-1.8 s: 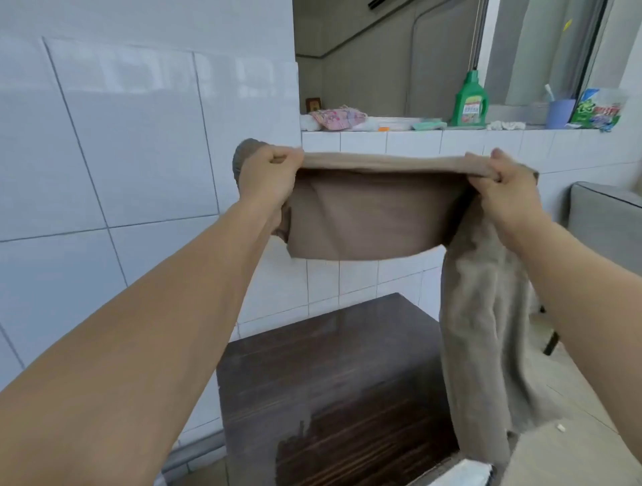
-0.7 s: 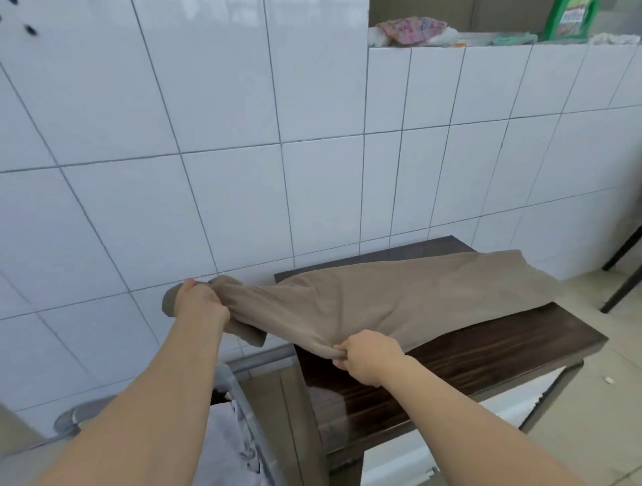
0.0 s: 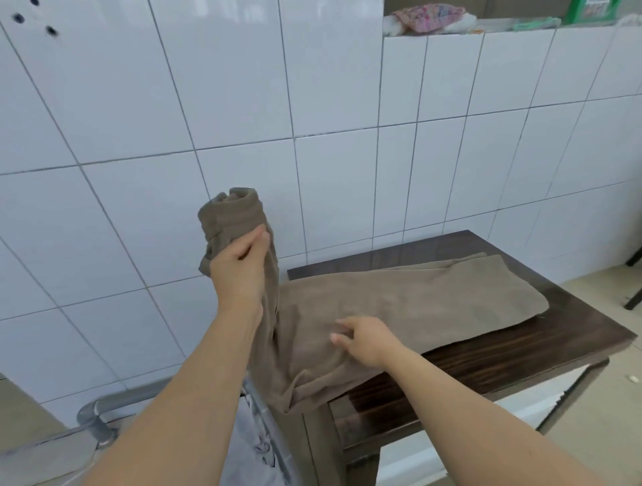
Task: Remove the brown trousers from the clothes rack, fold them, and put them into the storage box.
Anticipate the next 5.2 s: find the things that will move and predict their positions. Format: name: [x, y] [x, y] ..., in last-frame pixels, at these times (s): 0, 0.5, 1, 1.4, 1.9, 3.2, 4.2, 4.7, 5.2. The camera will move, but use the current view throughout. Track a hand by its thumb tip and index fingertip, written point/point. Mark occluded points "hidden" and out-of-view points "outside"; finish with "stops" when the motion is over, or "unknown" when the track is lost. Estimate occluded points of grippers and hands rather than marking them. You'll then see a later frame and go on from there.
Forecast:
brown trousers: [346, 316] [412, 304] [387, 305] [364, 321] [391, 319] [446, 318] [397, 341] [407, 347] [333, 355]
left hand: [262, 234]/[257, 223] [431, 347]/[429, 351] [306, 316]/[272, 337] [285, 309]/[296, 340] [318, 329]/[306, 332] [449, 344]/[425, 307] [361, 297]/[356, 282] [353, 305]/[324, 311] [299, 339]/[278, 330]
right hand: [329, 333]/[335, 316] [440, 287]/[432, 311] [375, 308]/[375, 307] [345, 297]/[341, 292] [397, 312]/[416, 310] [516, 268]/[504, 274] [366, 305]/[371, 318] [443, 295]/[466, 316] [358, 342]/[378, 311]

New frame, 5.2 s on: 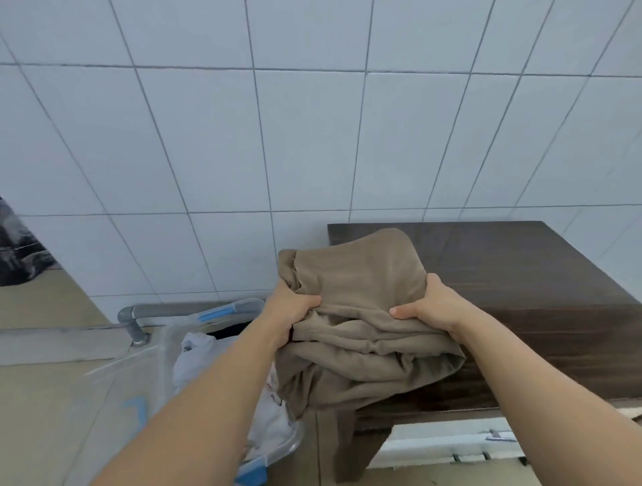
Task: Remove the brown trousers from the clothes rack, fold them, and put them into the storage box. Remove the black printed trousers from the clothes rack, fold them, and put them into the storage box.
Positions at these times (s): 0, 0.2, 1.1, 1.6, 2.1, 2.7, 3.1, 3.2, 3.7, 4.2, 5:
brown trousers: [361, 321] [278, 323] [223, 364] [226, 364] [222, 381] hidden hidden hidden hidden hidden hidden
left hand: [326, 296]/[306, 282] [247, 310]/[233, 295] [232, 394]/[218, 345] [230, 394]/[220, 350] [262, 326]/[257, 310] unknown
right hand: [390, 313]/[417, 287] [310, 305]/[329, 267] [239, 380]/[237, 336] [242, 384]/[238, 349] [256, 345]/[264, 334] unknown

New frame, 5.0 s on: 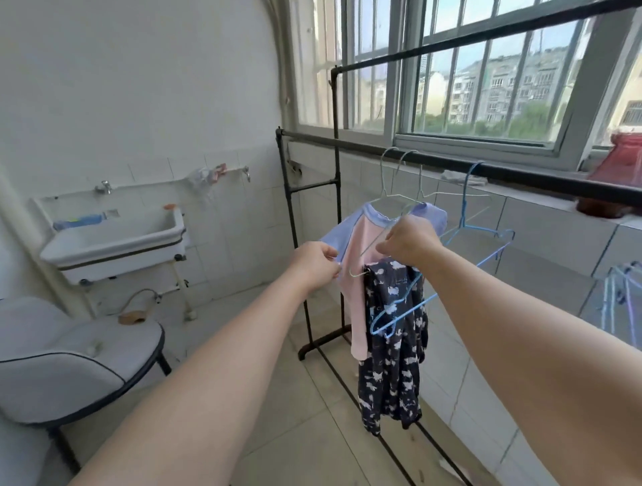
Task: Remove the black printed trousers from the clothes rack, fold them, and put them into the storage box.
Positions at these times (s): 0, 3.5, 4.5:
black printed trousers: [393, 341] outside hidden
left hand: [336, 266]/[336, 254] outside unknown
right hand: [388, 245]/[399, 246] outside unknown

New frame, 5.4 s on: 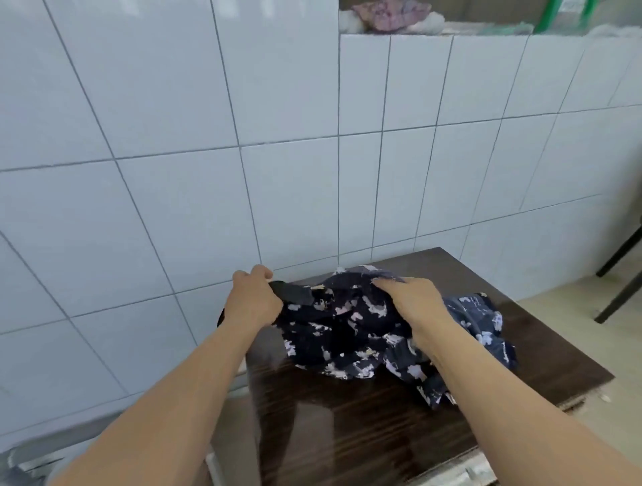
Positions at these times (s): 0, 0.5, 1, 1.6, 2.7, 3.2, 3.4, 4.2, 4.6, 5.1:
black printed trousers: [361, 331] [392, 375] [372, 383] [370, 367] [366, 381] [389, 380] [388, 353] [343, 410] [356, 399] [342, 381]
left hand: [270, 301]/[271, 273] [376, 352]/[385, 339] [332, 409]/[338, 308] [351, 361]/[324, 291] [341, 359]/[322, 311] [342, 343]/[348, 356] [279, 300]/[290, 299] [278, 349]/[278, 324] [332, 336]/[329, 354] [300, 294]/[324, 280]
right hand: [374, 277]/[375, 292] [378, 326]/[362, 320] [410, 332]/[418, 307] [374, 300]/[362, 303] [378, 374]/[362, 366] [417, 301]/[390, 300] [499, 274]/[474, 273] [345, 368]/[376, 412] [373, 394]/[389, 352] [369, 298]/[373, 305]

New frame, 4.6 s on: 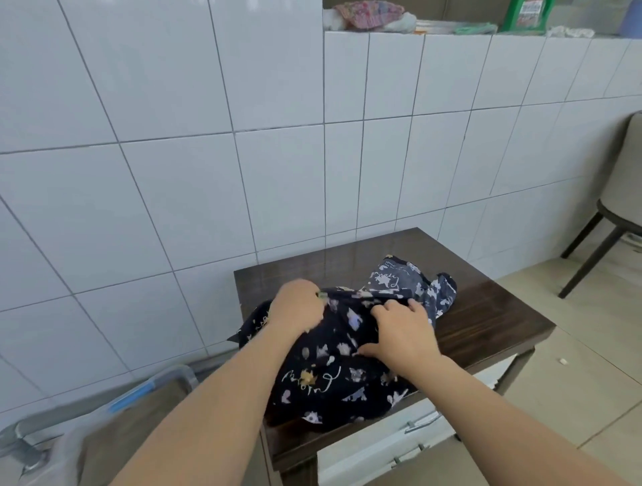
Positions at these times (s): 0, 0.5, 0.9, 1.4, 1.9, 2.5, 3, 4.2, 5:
black printed trousers: [341, 346] [329, 323] [346, 322] [330, 325] [344, 327] [355, 320] [336, 326] [353, 350] [322, 337]
left hand: [321, 296]/[318, 310] [294, 253]/[313, 240] [322, 303]/[314, 294] [307, 253]/[318, 254] [253, 308]/[265, 308] [333, 299]/[330, 294] [318, 277]/[322, 278] [342, 267]/[334, 284] [308, 247]/[310, 243]
right hand: [355, 341]/[369, 309] [351, 257]/[354, 264] [361, 219]/[347, 229] [333, 280]/[344, 256] [391, 263]/[390, 273] [383, 250]/[375, 250] [353, 264]/[356, 250] [351, 255]/[358, 274] [342, 280]/[359, 306]

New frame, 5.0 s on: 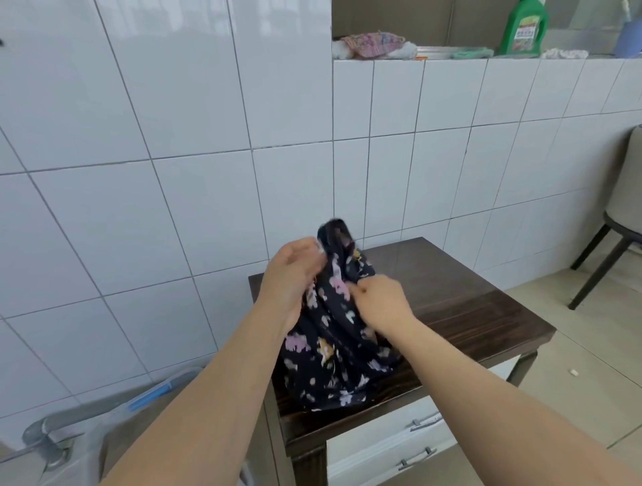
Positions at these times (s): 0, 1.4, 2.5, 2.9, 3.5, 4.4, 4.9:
black printed trousers: [331, 331] [346, 322] [376, 316] [384, 290] [401, 309] [379, 297] [380, 310]
left hand: [319, 249]/[320, 246] [291, 269]/[299, 275] [294, 274]/[291, 270] [294, 297]/[282, 293] [318, 297]/[323, 282] [300, 215]/[312, 222] [345, 276]/[359, 263]
right hand: [349, 280]/[365, 302] [400, 298]/[402, 297] [340, 354]/[334, 311] [462, 234]/[464, 225] [358, 289]/[347, 288] [421, 241]/[443, 231] [395, 250]/[380, 250]

